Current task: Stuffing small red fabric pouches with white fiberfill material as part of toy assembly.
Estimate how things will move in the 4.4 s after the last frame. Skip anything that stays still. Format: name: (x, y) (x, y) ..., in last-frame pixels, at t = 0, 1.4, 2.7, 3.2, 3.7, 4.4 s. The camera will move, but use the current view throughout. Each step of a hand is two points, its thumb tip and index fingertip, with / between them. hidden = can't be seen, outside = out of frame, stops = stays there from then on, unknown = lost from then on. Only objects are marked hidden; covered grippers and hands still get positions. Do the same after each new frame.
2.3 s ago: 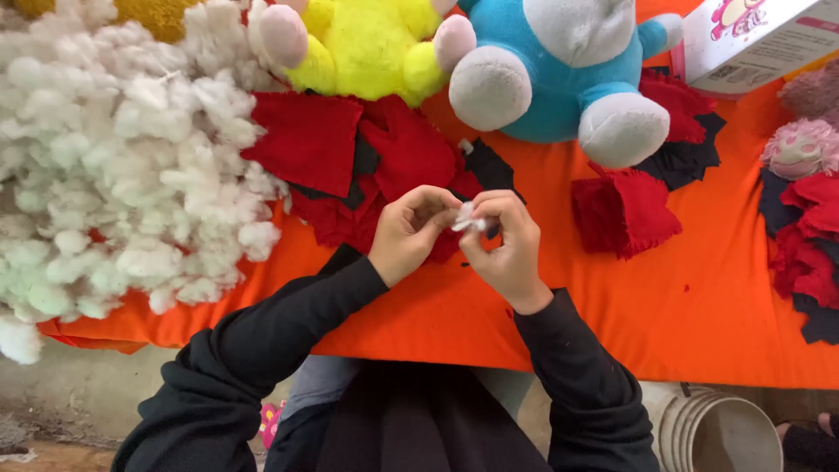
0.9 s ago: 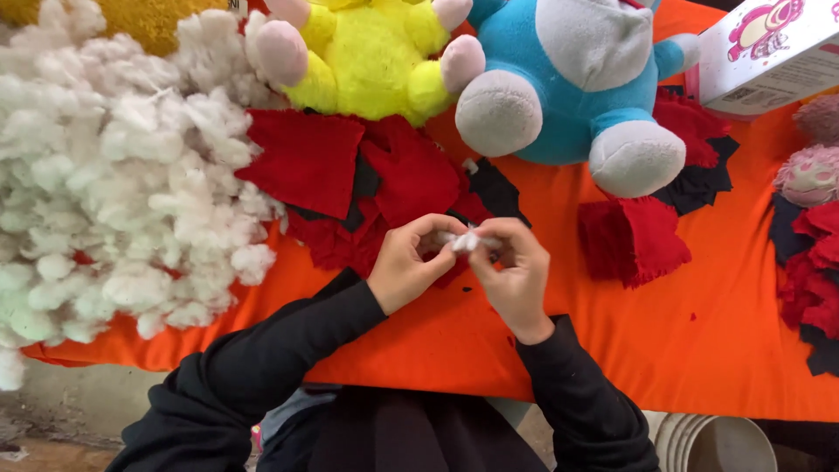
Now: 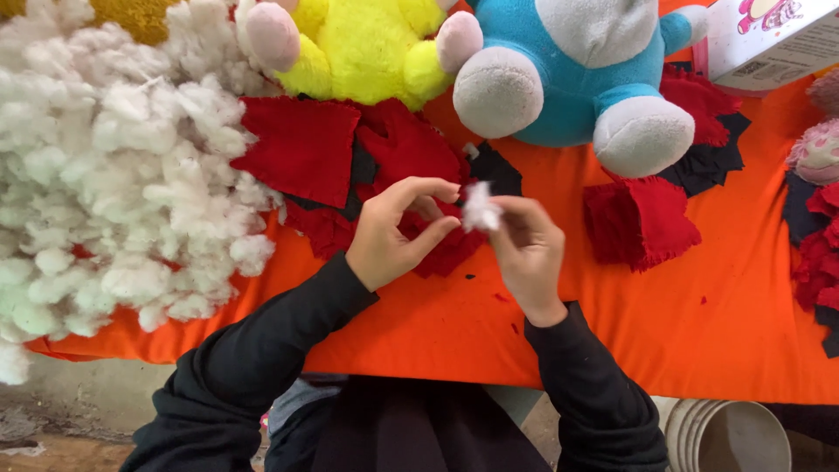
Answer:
small white fiberfill tuft: (480, 208) (472, 235) (510, 196) (498, 206) (475, 228) (461, 210)
stitched red fabric pouch: (416, 152) (416, 152) (416, 152) (424, 153) (449, 183) (432, 182)
left hand: (455, 218)/(458, 188) (454, 229)/(459, 230) (430, 201)/(428, 194) (434, 189)/(439, 183) (459, 225)/(464, 218) (453, 219)/(451, 214)
right hand: (487, 218)/(490, 204) (482, 227)/(482, 223) (520, 202)/(520, 185) (501, 230)/(513, 195) (475, 229)/(484, 218) (481, 219)/(472, 213)

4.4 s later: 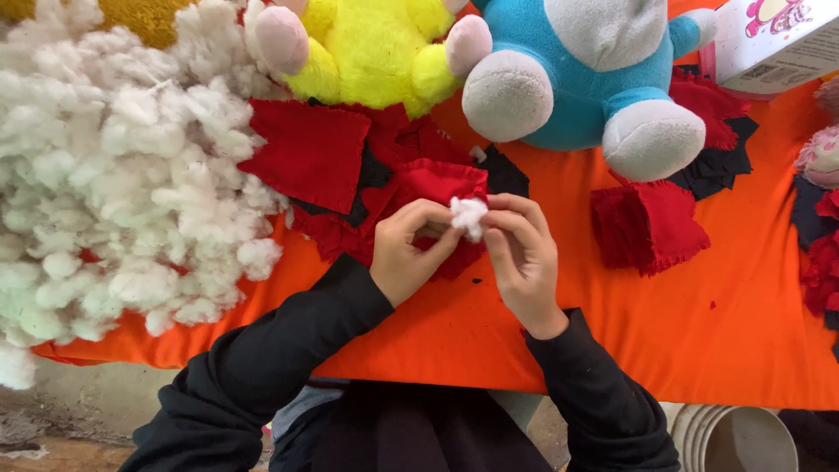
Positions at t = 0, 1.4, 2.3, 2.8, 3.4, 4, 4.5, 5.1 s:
small white fiberfill tuft: (468, 216) (503, 234) hidden hidden hidden hidden hidden hidden
stitched red fabric pouch: (439, 187) (452, 199) (457, 211) (474, 213) (468, 215) (478, 219) (470, 237) (464, 239)
left hand: (460, 225)/(458, 220) (474, 247)/(477, 239) (483, 264)/(487, 260) (465, 230)/(414, 150) (474, 216)/(462, 200) (472, 228)/(463, 211) (464, 241)/(459, 227) (454, 237)/(456, 229)
right hand: (488, 226)/(479, 219) (494, 231)/(485, 219) (483, 236)/(482, 218) (505, 229)/(486, 246) (507, 225)/(483, 219) (512, 211)/(499, 219) (490, 217)/(493, 229) (488, 233)/(483, 223)

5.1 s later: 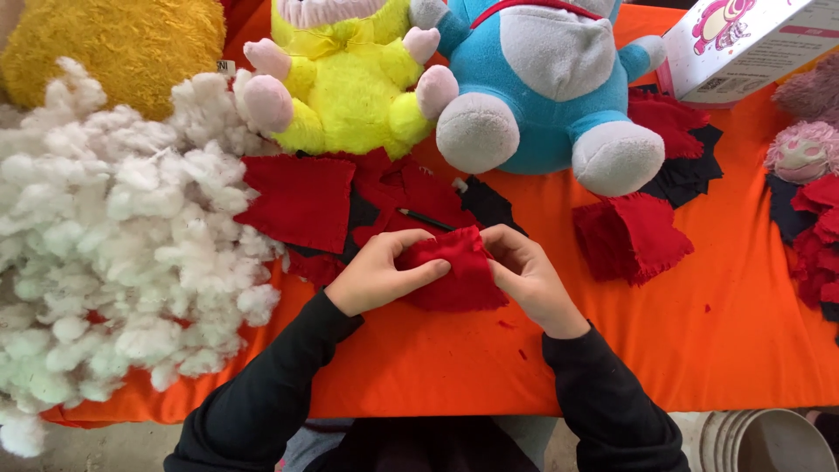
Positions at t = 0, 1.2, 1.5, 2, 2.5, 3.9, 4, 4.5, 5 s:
stitched red fabric pouch: (452, 267) (446, 238) (442, 248) (445, 248) (461, 252) (458, 240) (458, 241) (468, 255) (470, 233)
left hand: (443, 266)/(444, 259) (426, 221)/(435, 213) (432, 230)/(433, 225) (426, 228)/(431, 232) (448, 245)/(449, 240) (456, 256)/(450, 241) (452, 255)/(450, 245) (442, 250)/(446, 263) (461, 266)/(457, 264)
right hand: (474, 259)/(468, 251) (476, 243)/(467, 242) (472, 245)/(463, 246) (485, 235)/(477, 241) (500, 235)/(482, 233) (467, 254)/(468, 250) (484, 246)/(482, 256) (495, 241)/(490, 253) (479, 269)/(468, 246)

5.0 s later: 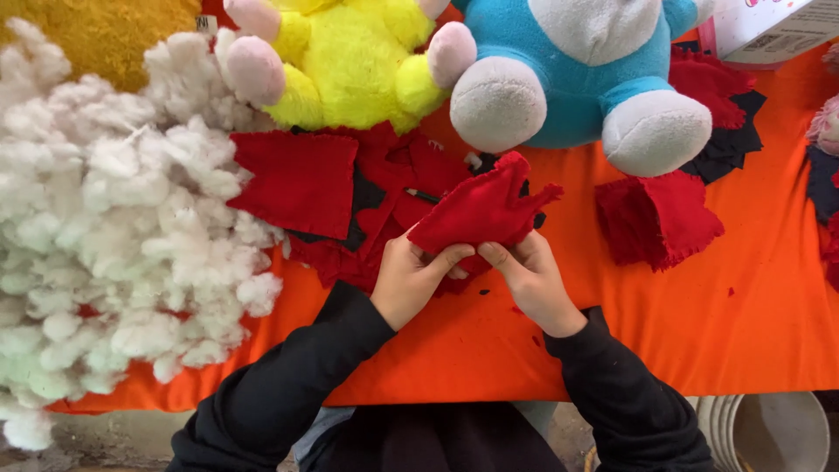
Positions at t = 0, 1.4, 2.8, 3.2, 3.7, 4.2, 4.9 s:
stitched red fabric pouch: (480, 212) (478, 226) (474, 204) (473, 218) (474, 236) (476, 229) (473, 226)
left hand: (469, 250)/(465, 247) (472, 246)/(466, 234) (444, 229)/(452, 222) (445, 229)/(455, 228) (443, 236)/(454, 231) (444, 240)/(456, 227) (447, 242)/(455, 234)
right hand: (488, 251)/(477, 225) (497, 231)/(489, 207) (513, 222)/(514, 201) (515, 228)/(495, 232) (514, 227)/(523, 262) (502, 239)/(496, 234) (491, 244)/(489, 223)

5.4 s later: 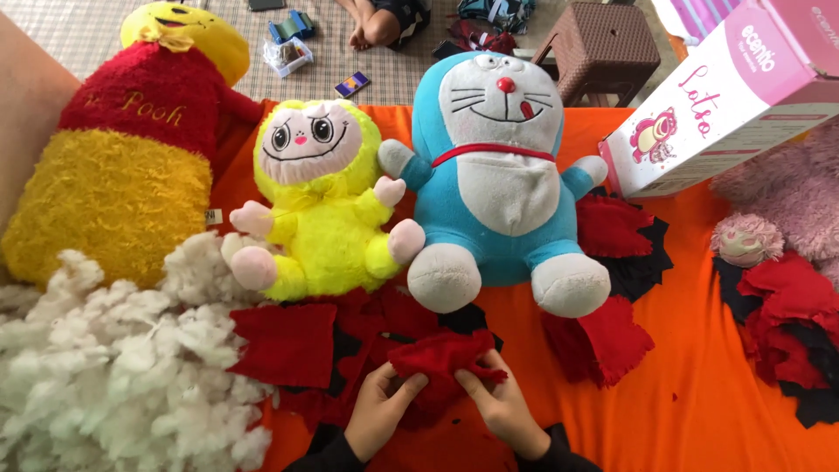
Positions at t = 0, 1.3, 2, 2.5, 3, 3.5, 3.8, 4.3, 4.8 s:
stitched red fabric pouch: (443, 363) (453, 365) (446, 358) (439, 358) (440, 362) (439, 365) (450, 374) stops
left hand: (421, 379)/(428, 366) (432, 394)/(435, 378) (428, 391)/(430, 377) (426, 390)/(431, 385) (428, 392)/(431, 394) (428, 394)/(427, 396) (441, 410)/(440, 399) stops
right hand: (460, 376)/(457, 364) (449, 390)/(438, 382) (445, 394)/(434, 378) (442, 404)/(437, 404) (442, 405)/(434, 405) (440, 414)/(436, 409) (459, 387)/(463, 388) (457, 384)/(464, 397) (470, 376)/(472, 397)

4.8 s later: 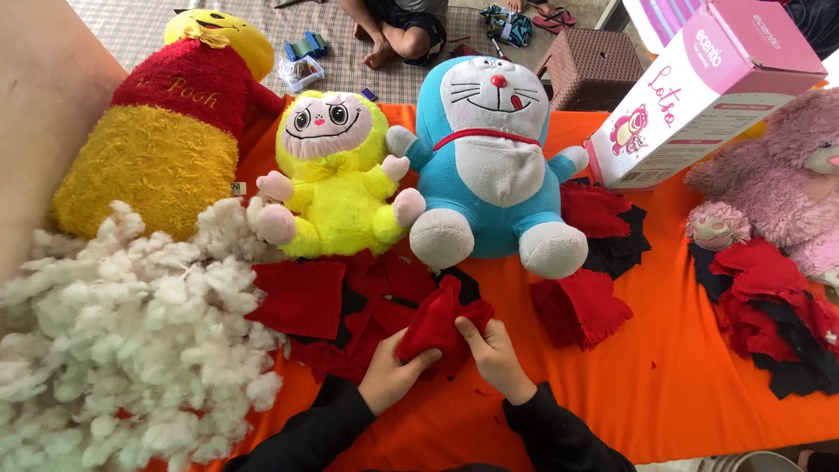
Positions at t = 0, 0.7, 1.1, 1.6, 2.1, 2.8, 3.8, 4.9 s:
stitched red fabric pouch: (443, 326) (441, 326) (441, 317) (420, 309) stops
left hand: (436, 354)/(438, 344) (435, 352)/(437, 343) (430, 343)/(433, 334) (391, 305)/(394, 306) (389, 305)/(398, 311) (394, 314)/(400, 320) (405, 322)/(406, 325) (406, 318)/(409, 323)
right hand: (462, 321)/(463, 342) (463, 319)/(462, 324) (478, 312)/(470, 318) (443, 328)/(451, 333) (451, 321)/(458, 342) (449, 326)/(443, 316) (450, 333)/(444, 320) (448, 314)/(447, 313)

